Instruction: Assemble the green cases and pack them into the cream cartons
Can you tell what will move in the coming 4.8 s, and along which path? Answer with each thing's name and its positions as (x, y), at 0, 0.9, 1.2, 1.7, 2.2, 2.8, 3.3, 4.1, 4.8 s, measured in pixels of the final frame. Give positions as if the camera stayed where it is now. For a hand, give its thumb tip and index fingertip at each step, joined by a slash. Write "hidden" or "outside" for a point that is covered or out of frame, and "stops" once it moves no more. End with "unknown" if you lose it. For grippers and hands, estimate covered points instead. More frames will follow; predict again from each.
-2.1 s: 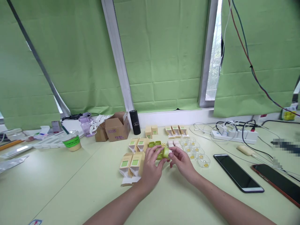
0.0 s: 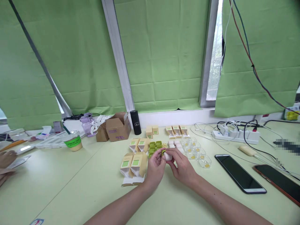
white case insert: (168, 156) (168, 157) (168, 157) (168, 155) (167, 154) (172, 147) hidden hidden (163, 151)
left hand: (167, 155)/(165, 148) (170, 157)/(167, 149) (170, 157)/(167, 149) (170, 157)/(167, 148) (170, 158)/(166, 146) (161, 153)/(159, 157) (164, 156)/(163, 152) (167, 160)/(166, 148) (160, 148)/(163, 153)
right hand: (169, 159)/(164, 153) (170, 160)/(165, 153) (170, 160)/(165, 152) (170, 161)/(166, 150) (171, 159)/(168, 149) (172, 152)/(172, 146) (173, 148)/(172, 154) (172, 148)/(172, 158) (188, 164)/(185, 161)

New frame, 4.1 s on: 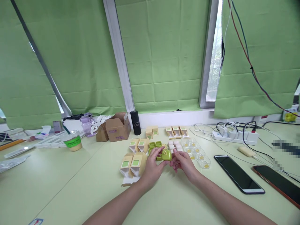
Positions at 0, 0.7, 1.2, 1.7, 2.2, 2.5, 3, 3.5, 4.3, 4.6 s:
green case shell: (166, 155) (160, 156) (160, 154) (159, 153) (159, 147) (160, 148) (162, 150) (162, 149) (164, 148) (165, 148)
white case insert: hidden (163, 152) (162, 149) (161, 149) (161, 142) (161, 144) (164, 148) (164, 149) (166, 152) (167, 153)
clear plastic case cover: (204, 162) (202, 164) (201, 165) (175, 168) (174, 153) (174, 150) (172, 151) (169, 153) (169, 155) (169, 156)
left hand: (167, 161)/(166, 148) (160, 148)/(163, 154) (159, 146)/(163, 150) (158, 145)/(161, 150) (157, 138)/(161, 142) (158, 142)/(161, 145) (160, 145)/(163, 148) (161, 145)/(163, 149) (165, 147)/(165, 148) (165, 148)/(165, 147)
right hand: (172, 148)/(172, 159) (188, 164)/(184, 161) (209, 167)/(206, 172) (186, 174)/(177, 167) (173, 159)/(173, 151) (177, 145)/(174, 143) (173, 153)/(174, 147) (171, 155)/(172, 148) stops

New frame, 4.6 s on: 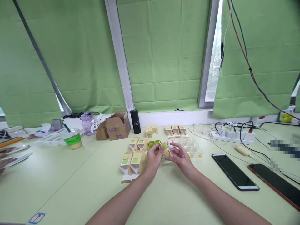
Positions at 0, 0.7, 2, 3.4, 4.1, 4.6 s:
green case shell: (164, 146) (166, 149) (169, 147) (169, 149) (169, 155) (170, 159)
clear plastic case cover: (168, 153) (168, 153) (169, 151) (171, 152) (169, 161) (170, 164)
left hand: (164, 146)/(164, 145) (167, 149)/(164, 146) (169, 151)/(165, 143) (170, 154)/(165, 143) (169, 163)/(170, 152) (170, 166)/(171, 156)
right hand: (170, 154)/(171, 145) (168, 155)/(170, 145) (173, 149)/(171, 143) (172, 152)/(176, 141) (178, 148)/(180, 141) (179, 148)/(179, 143)

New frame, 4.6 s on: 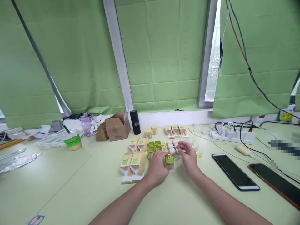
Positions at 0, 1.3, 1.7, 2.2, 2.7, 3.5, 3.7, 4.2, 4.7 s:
cream carton with green label: (168, 130) (168, 130) (168, 124) (160, 139) (159, 140) (169, 155) (169, 155) (169, 155) (164, 148)
left hand: (170, 167)/(171, 156) (163, 152)/(164, 150) (160, 147)/(161, 146) (154, 141)/(159, 145) (159, 143)/(159, 140) (173, 157)/(166, 148) (174, 161)/(163, 146) (169, 158)/(164, 148) (167, 155)/(161, 142)
right hand: (179, 148)/(179, 144) (170, 137)/(168, 137) (172, 138)/(166, 134) (174, 164)/(164, 163) (175, 161)/(170, 161) (178, 157)/(173, 145) (179, 156)/(172, 147) (179, 155)/(176, 143) (179, 152)/(178, 142)

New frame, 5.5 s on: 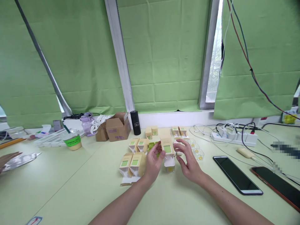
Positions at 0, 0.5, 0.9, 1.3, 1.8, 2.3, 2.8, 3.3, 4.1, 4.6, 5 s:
left hand: (166, 151)/(163, 141) (166, 150)/(164, 143) (166, 153)/(162, 143) (168, 157)/(166, 145) (167, 155)/(166, 146) (166, 155)/(166, 146) (169, 156)/(167, 145) (177, 168)/(168, 142) (168, 156)/(164, 144) stops

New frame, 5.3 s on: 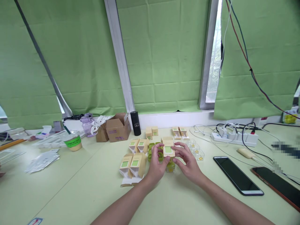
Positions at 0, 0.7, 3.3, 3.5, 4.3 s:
green case shell: (171, 163) (171, 163) (178, 152) (182, 145) (184, 143)
clear plastic case cover: (171, 169) (171, 169) (177, 157) (180, 150) (181, 148)
cream carton with green label: (168, 149) (169, 149) (163, 152) (168, 157) (172, 163)
left hand: (170, 155)/(164, 146) (170, 154)/(164, 148) (165, 157)/(160, 146) (167, 163)/(165, 151) (166, 156)/(166, 156)
right hand: (174, 158)/(171, 149) (175, 156)/(171, 149) (180, 156)/(177, 151) (182, 149)/(182, 143) (184, 145)/(185, 141)

